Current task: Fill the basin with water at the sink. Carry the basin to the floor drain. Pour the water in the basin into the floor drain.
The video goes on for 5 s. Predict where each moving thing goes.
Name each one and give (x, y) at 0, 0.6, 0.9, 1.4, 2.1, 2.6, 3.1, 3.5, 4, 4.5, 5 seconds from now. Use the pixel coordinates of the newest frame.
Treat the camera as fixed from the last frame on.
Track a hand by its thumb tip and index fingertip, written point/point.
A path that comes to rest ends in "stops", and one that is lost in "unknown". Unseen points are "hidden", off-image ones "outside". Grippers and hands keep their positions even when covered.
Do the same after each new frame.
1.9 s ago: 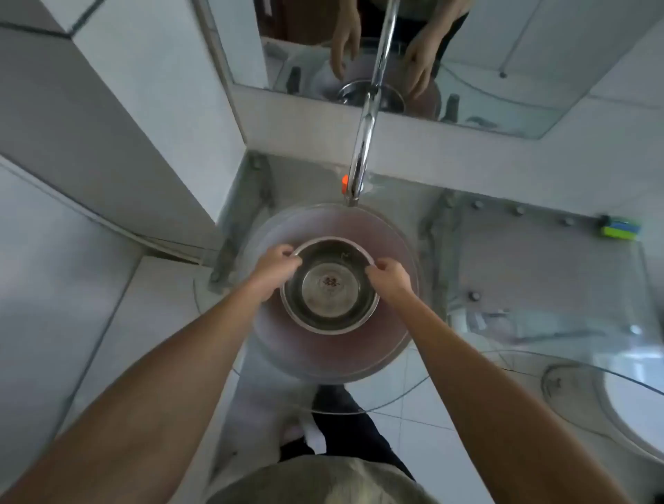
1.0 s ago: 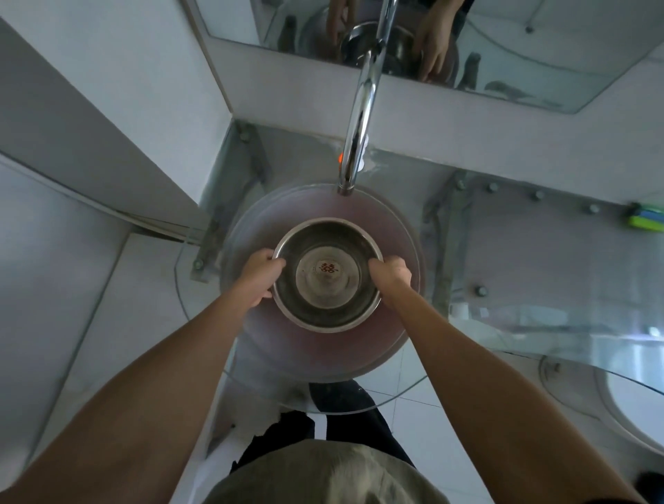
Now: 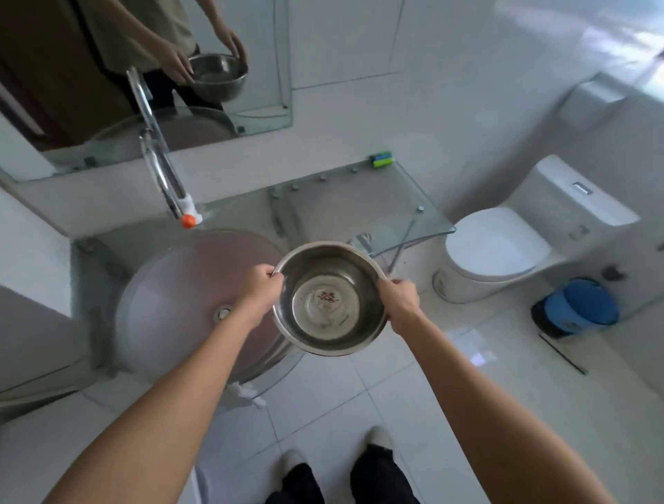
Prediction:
stainless steel basin: (329, 298) (495, 308) (529, 299) (539, 258) (499, 254) (443, 293) (404, 305) (391, 301) (388, 303) stops
left hand: (275, 281)/(283, 285) (445, 280)/(449, 289) (482, 273)/(486, 278) (499, 242)/(502, 246) (467, 259)/(467, 262) (421, 296)/(422, 297) (387, 312)/(387, 311) (375, 308)/(377, 307) (371, 309)/(372, 309) (366, 308)/(369, 309) (365, 308)/(368, 309)
right hand: (380, 288)/(372, 294) (551, 304)/(544, 310) (581, 296)/(566, 305) (583, 257)/(570, 263) (522, 238)/(526, 239) (454, 276)/(455, 282) (413, 290)/(414, 292) (400, 289)/(401, 290) stops

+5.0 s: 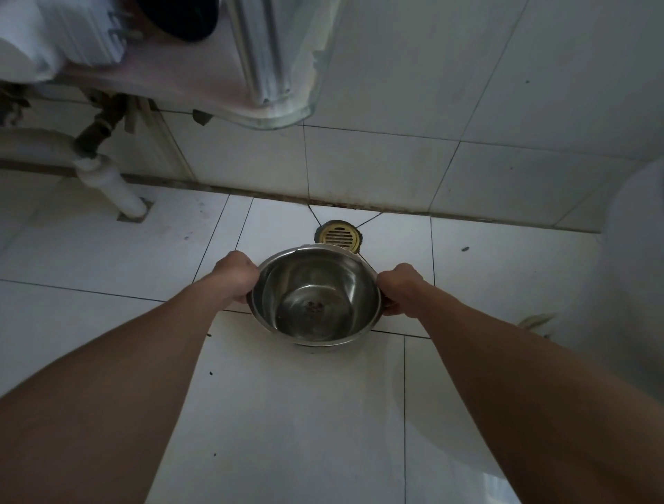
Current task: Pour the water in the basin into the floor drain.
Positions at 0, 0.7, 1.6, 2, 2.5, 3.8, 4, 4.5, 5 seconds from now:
left hand: (251, 276)/(257, 283) (248, 275)/(251, 284) (250, 272)/(251, 280) (250, 273)/(252, 280) (251, 272)/(252, 278) (247, 268)/(254, 266) (248, 266)/(252, 265) (245, 262)/(248, 261) (246, 256)/(245, 253)

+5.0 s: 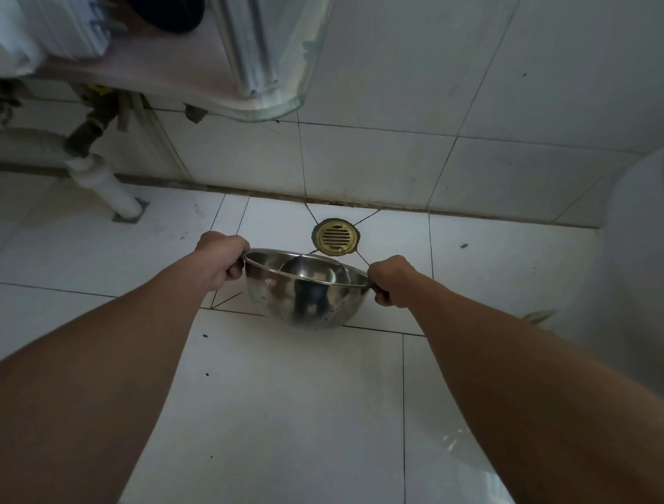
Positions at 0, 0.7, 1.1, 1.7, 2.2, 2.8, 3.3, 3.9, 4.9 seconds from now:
stainless steel basin: (306, 287) (306, 277) (306, 274) (307, 267) (307, 263) (307, 276) (309, 282) (311, 265) (316, 262)
left hand: (242, 255)/(241, 252) (245, 238)/(238, 234) (244, 237)/(237, 231) (247, 229)/(243, 228) (246, 227)/(241, 226) (241, 242)/(238, 235) (244, 244)/(241, 240) (247, 241)/(250, 237) (250, 247)/(253, 252)
right hand: (373, 280)/(371, 283) (372, 274)/(369, 276) (372, 274)/(370, 274) (375, 263)/(371, 264) (376, 260)/(372, 261) (377, 271)/(373, 274) (377, 271)/(373, 273) (382, 253)/(379, 255) (386, 251)/(376, 257)

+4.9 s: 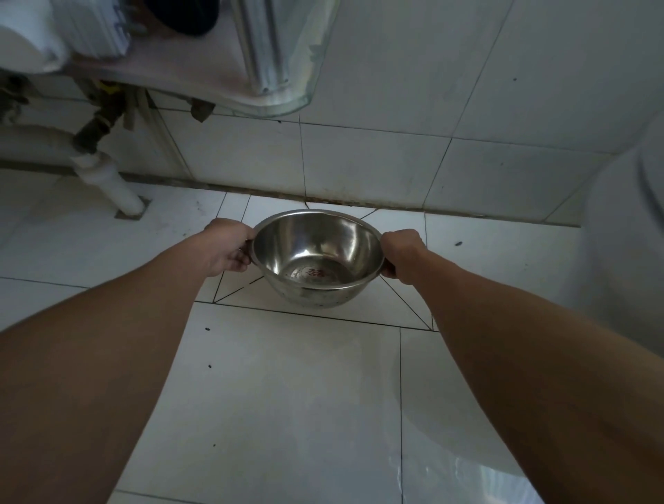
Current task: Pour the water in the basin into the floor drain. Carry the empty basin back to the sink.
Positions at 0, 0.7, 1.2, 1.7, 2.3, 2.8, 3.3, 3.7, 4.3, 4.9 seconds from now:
stainless steel basin: (316, 257) (289, 283) hidden hidden hidden hidden hidden hidden hidden hidden
left hand: (253, 242)/(256, 246) (212, 289)/(221, 273) unknown
right hand: (384, 247)/(375, 252) (370, 252)/(362, 254) unknown

